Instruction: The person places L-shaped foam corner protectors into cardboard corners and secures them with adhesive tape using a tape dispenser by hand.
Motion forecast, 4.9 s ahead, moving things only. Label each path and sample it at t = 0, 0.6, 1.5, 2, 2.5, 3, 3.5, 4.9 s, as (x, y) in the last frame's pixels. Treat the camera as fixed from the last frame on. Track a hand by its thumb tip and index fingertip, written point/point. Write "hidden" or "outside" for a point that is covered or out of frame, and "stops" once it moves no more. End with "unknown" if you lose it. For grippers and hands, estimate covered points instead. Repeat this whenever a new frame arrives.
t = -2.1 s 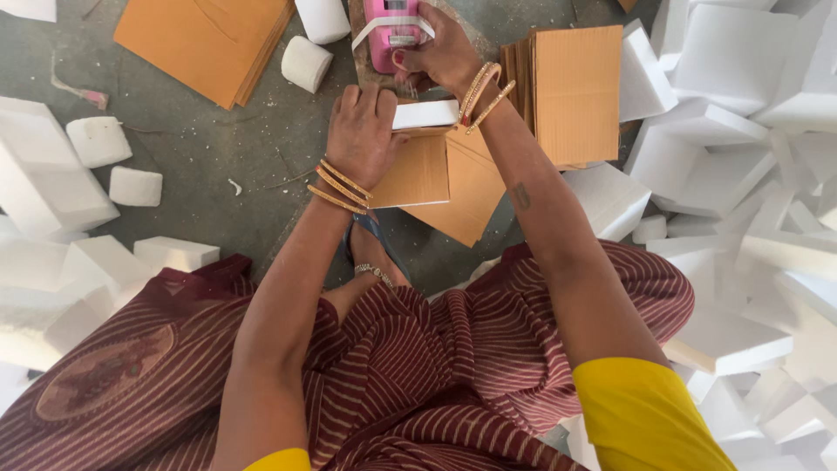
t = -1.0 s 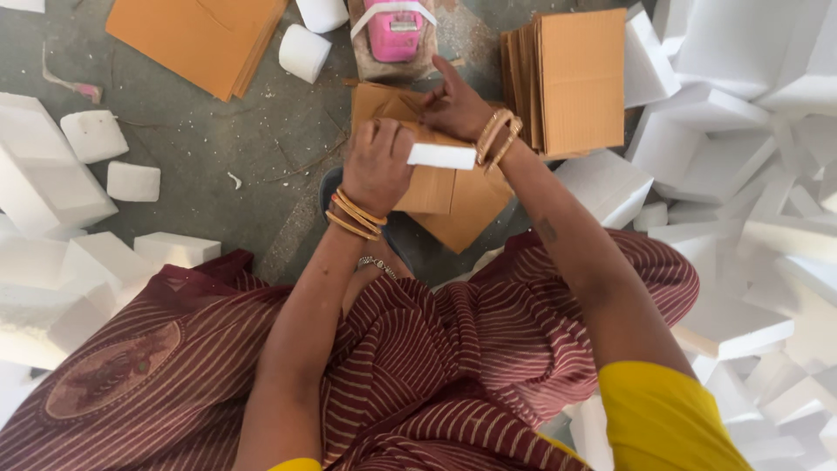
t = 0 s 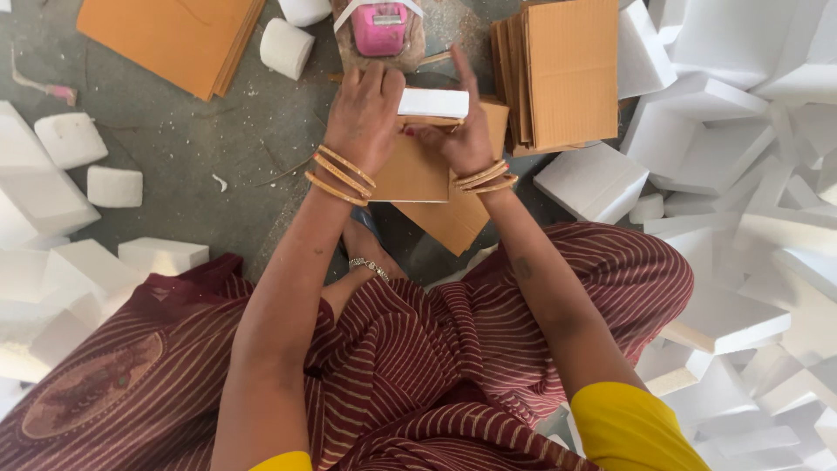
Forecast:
cardboard-covered foam corner protector: (413, 141) (395, 129) (403, 131) (403, 124) (402, 120) (401, 112) (405, 116) (407, 123)
left hand: (392, 116)/(394, 88) (372, 124)/(337, 90) (410, 159)/(393, 139) (386, 110)/(371, 67) (383, 96)/(370, 62) (388, 95)/(374, 61) (379, 108)/(372, 62) (386, 109)/(380, 67)
right hand: (409, 134)/(455, 49) (406, 138)/(450, 80) (419, 111)/(408, 58) (417, 64)/(412, 26) (404, 16)/(412, 29) (406, 102)/(415, 103) (403, 102)/(430, 61) (388, 36)/outside

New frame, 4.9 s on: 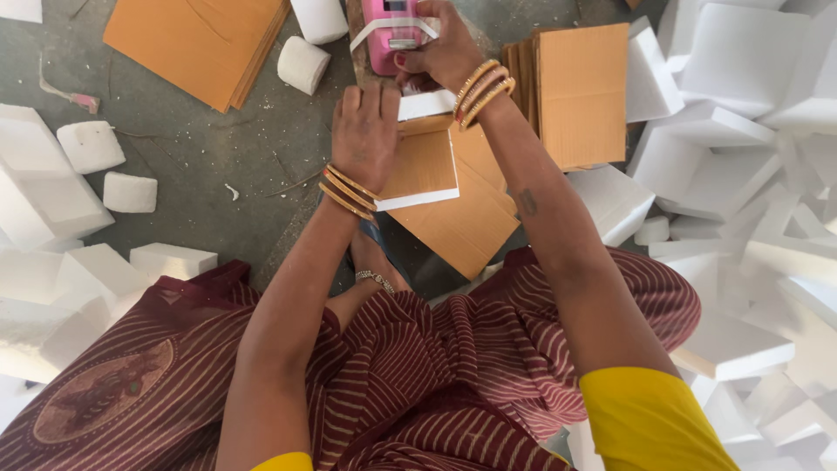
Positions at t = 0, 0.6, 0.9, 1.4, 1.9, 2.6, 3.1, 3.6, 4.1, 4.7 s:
cardboard-covered foam corner protector: (416, 147) (418, 161) (416, 166) (416, 167) (398, 148) (406, 139) (411, 135) (411, 112) (415, 112) (414, 119)
left hand: (396, 132)/(392, 93) (392, 139)/(396, 117) (393, 138)/(397, 117) (402, 145)/(396, 118) (377, 145)/(341, 112) (399, 145)/(379, 74) (402, 135)/(384, 87) (392, 113)/(373, 69) (397, 114)/(376, 75) (395, 121)/(377, 78)
right hand: (401, 60)/(415, 14) (405, 99)/(404, 53) (409, 118)/(416, 52) (434, 93)/(448, 58) (429, 166)/(440, 137) (430, 154)/(426, 106) (415, 15)/(426, 37) (423, 148)/(424, 146) (415, 121)/(429, 130) (419, 133)/(471, 102)

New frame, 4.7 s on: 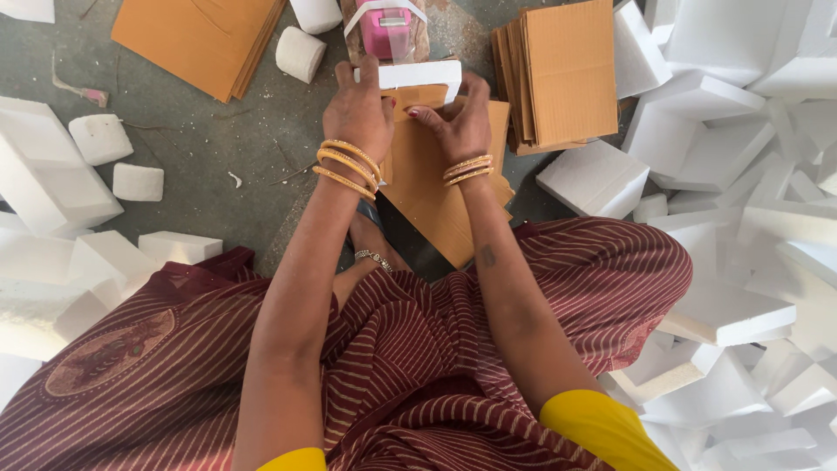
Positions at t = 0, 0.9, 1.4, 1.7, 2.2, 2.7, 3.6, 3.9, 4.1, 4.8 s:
cardboard-covered foam corner protector: (405, 99) (403, 108) (400, 101) (401, 105) (414, 125) (415, 132) (393, 104) (376, 99) (359, 93) (487, 141)
left hand: (388, 102)/(368, 61) (387, 119)/(370, 77) (388, 114)/(370, 76) (389, 118)/(371, 81) (394, 139)/(383, 102) (393, 144)/(384, 108) (378, 99)/(358, 57) (366, 101)/(340, 63) (326, 102)/(296, 66) (484, 190)/(462, 72)
right hand: (410, 111)/(460, 81) (401, 45)/(407, 1) (391, 43)/outside (395, 65)/(409, 3) (406, 100)/(407, 45) (414, 109)/(414, 50) (395, 110)/(416, 74) (399, 111)/(421, 60) (417, 99)/(430, 49) (502, 126)/(492, 86)

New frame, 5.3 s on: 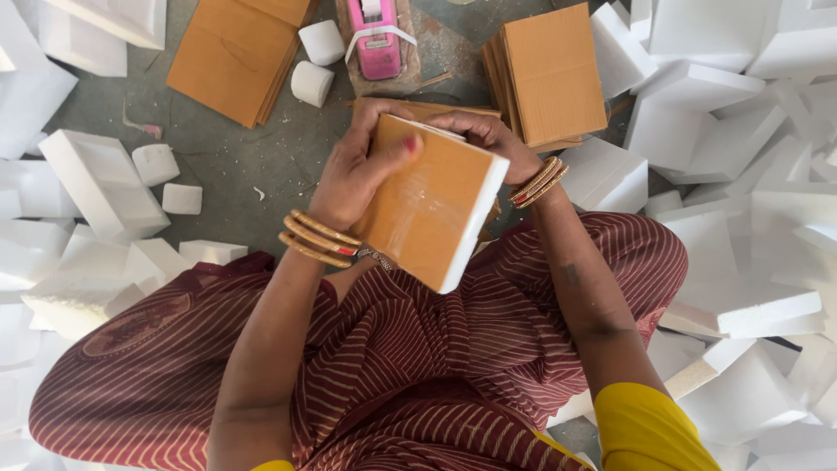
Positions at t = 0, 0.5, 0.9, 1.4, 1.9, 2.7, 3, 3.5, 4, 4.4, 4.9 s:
cardboard-covered foam corner protector: (429, 199) (432, 195) (433, 189) (547, 147) hidden hidden hidden hidden hidden hidden hidden
white L-shaped foam corner: hidden hidden hidden hidden hidden outside outside outside (463, 165) (467, 199) (471, 189)
loose stack of brown cardboard sheets: (432, 115) (432, 115) (432, 115) (432, 115) (432, 115) (432, 115) (432, 115) (432, 115) (432, 115) (401, 125) (406, 141)
left hand: (414, 145)/(403, 122) (422, 175)/(409, 110) (393, 119)/(410, 116) (395, 139)/(399, 132) (406, 154)/(406, 145) (408, 165)/(401, 150) (406, 165)/(398, 150) (402, 151)/(392, 147) (385, 166)/(368, 138) (393, 179)/(369, 136) (409, 183)/(384, 127)
right hand: (444, 157)/(422, 125) (456, 153)/(434, 122) (474, 161)/(459, 123) (605, 81)/(621, 35) outside (712, 198)/(718, 183) (738, 235)/(732, 208) outside (501, 164)/(513, 138) (495, 184)/(501, 157) (505, 175)/(512, 150)

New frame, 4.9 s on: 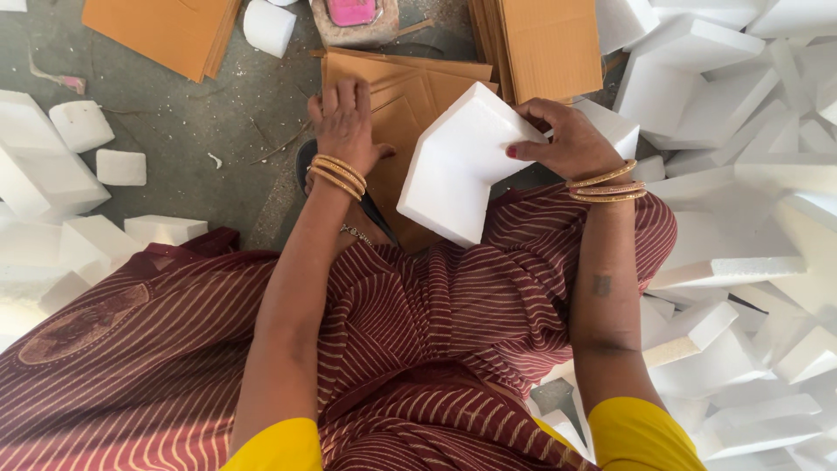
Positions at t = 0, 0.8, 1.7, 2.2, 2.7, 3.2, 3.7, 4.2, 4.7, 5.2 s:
white L-shaped foam corner: (463, 162) (525, 61) (409, 112) (398, 89) (376, 87) (382, 94) (356, 80) (359, 81) (382, 100) (393, 101)
long brown cardboard sheet: hidden (381, 118) (345, 124) (397, 142) (403, 34) (407, 42) (394, 69) (388, 71) hidden hidden
creased brown cardboard sheet: (552, 42) (552, 42) (552, 42) (552, 42) (552, 42) (552, 42) (552, 42) (552, 42) (552, 42) (545, 27)
loose stack of brown cardboard sheets: (403, 120) (386, 102) (390, 110) stops
left hand: (393, 153)/(363, 89) (324, 100)/(310, 96) (304, 109)/(308, 115) (369, 124)/(335, 103) (357, 141)/(321, 124) (351, 139)/(323, 126) (342, 131)/(313, 112) (345, 129)/(328, 112) (350, 94)/(327, 59) (375, 80)/(360, 40)
right hand: (507, 153)/(512, 123) (582, 81)/(586, 50) (445, 134)/(459, 119) (445, 127)/(486, 62) (434, 143)/(489, 20) (462, 52)/outside (423, 121)/(426, 73) (421, 127)/(426, 80) (429, 137)/(431, 129) (509, 53)/outside

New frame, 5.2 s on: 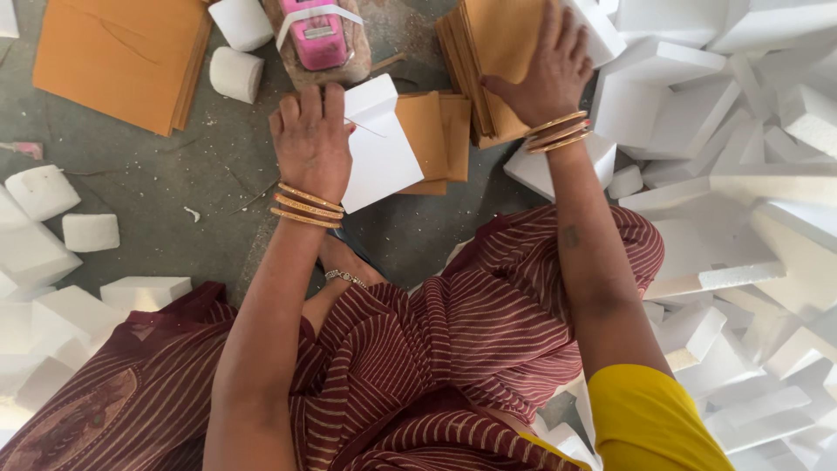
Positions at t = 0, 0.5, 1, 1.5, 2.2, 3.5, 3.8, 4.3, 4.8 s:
white L-shaped foam corner: (371, 144) (376, 144) (364, 156) (353, 150) (373, 122) (367, 120) stops
creased brown cardboard sheet: (518, 63) (528, 61) (421, 132) (385, 151) (373, 165) (371, 162) (366, 170) (363, 163) (357, 162)
left hand: (351, 126)/(334, 89) (359, 129)/(343, 92) (358, 123)/(342, 84) (363, 110)/(347, 91) (357, 144)/(350, 95) (351, 141)/(321, 111) (339, 143)/(317, 104) (350, 137)/(328, 97) (353, 135)/(332, 98)
right hand: (483, 85)/(551, 3) (491, 91)/(561, 20) (406, 182)/(460, 86) (406, 150)/(426, 113) (374, 138)/(421, 86) (365, 138)/(389, 89) (360, 139)/(384, 90) (361, 137)/(384, 92) (377, 22)/(374, 20)

